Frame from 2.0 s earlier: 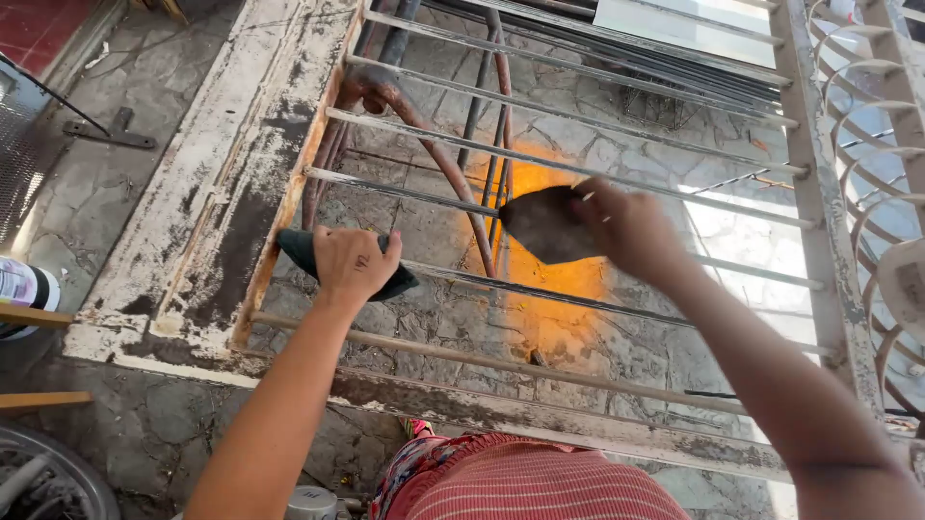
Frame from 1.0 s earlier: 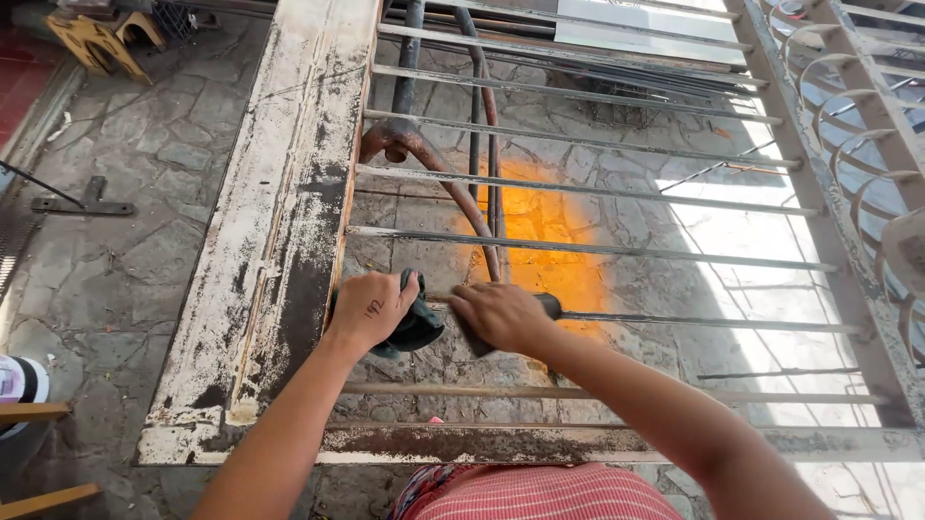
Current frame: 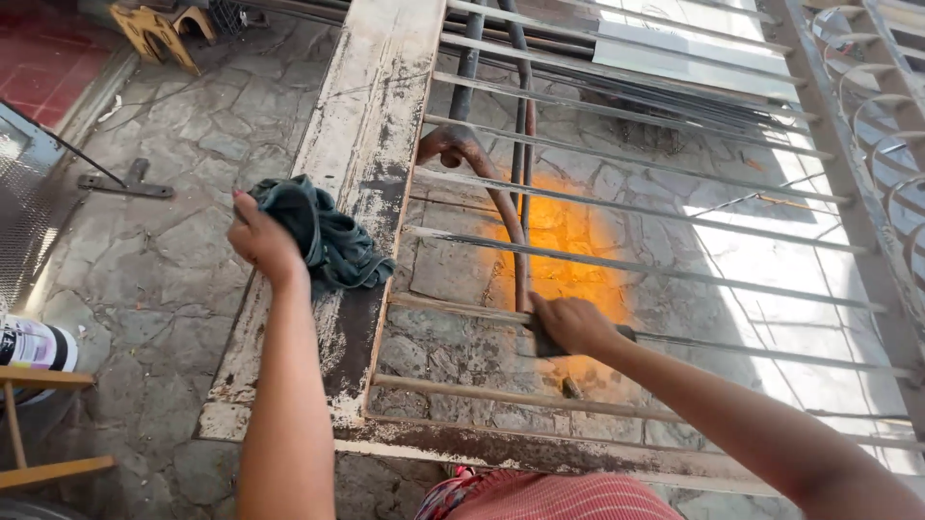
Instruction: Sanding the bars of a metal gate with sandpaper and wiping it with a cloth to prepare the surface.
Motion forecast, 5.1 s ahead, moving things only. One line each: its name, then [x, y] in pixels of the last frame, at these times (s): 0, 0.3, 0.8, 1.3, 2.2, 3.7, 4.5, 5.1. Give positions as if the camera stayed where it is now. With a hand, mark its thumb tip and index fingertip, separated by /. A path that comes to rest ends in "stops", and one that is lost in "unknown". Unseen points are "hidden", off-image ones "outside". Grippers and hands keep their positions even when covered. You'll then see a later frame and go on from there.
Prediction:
dark green cloth: [318, 237] [316, 232] [318, 229] [326, 226] [327, 226] [331, 225] [332, 224] [323, 227]
dark sandpaper sheet: [558, 337] [457, 317] [454, 310] [448, 321] [468, 305] [476, 330] [417, 316] [639, 341]
left hand: [240, 193]/[269, 203] [236, 192]/[271, 204] [238, 189]/[278, 206] [241, 188]/[281, 209] [249, 181]/[286, 204] [253, 178]/[293, 199] [254, 174]/[295, 201] [249, 178]/[283, 197]
right hand: [543, 315]/[535, 301] [433, 291]/[432, 299] [415, 302]/[431, 300] [404, 306]/[418, 307] [417, 312]/[429, 261] [439, 291]/[454, 298] [400, 346]/[413, 287] [610, 324]/[591, 315]

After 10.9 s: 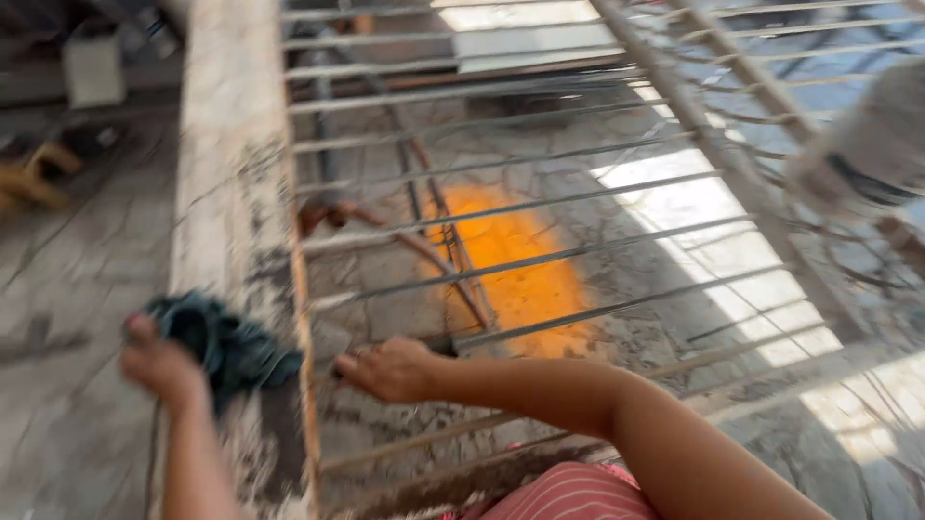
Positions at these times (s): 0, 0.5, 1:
dark green cloth: [221, 347] [227, 338] [236, 334]
dark sandpaper sheet: [422, 352] [531, 335] [425, 363]
left hand: [134, 319]/[157, 330] [129, 317]/[176, 330] [136, 320]/[186, 329]
right hand: [344, 383]/[350, 369] [475, 352]/[465, 334] [359, 384]/[357, 364]

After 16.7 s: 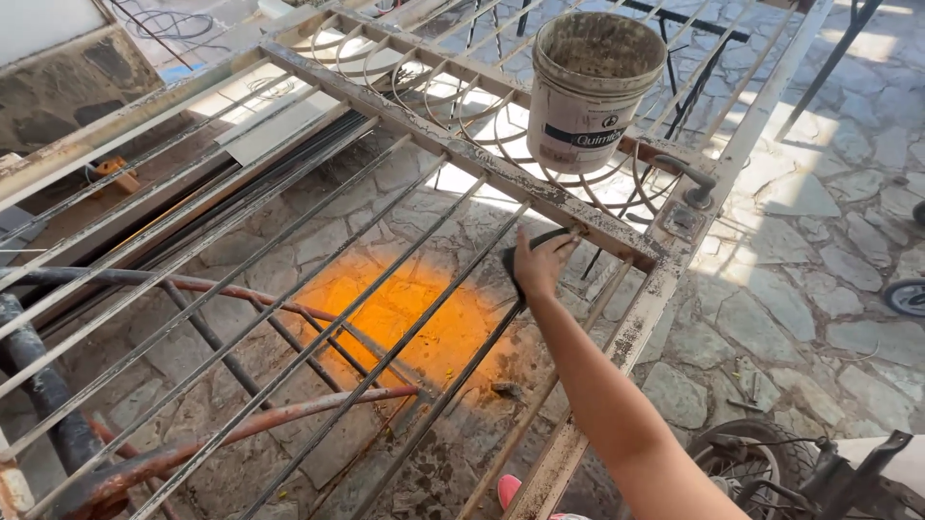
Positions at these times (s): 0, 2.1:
right hand: [518, 227]/[564, 236] [559, 222]/[572, 250]

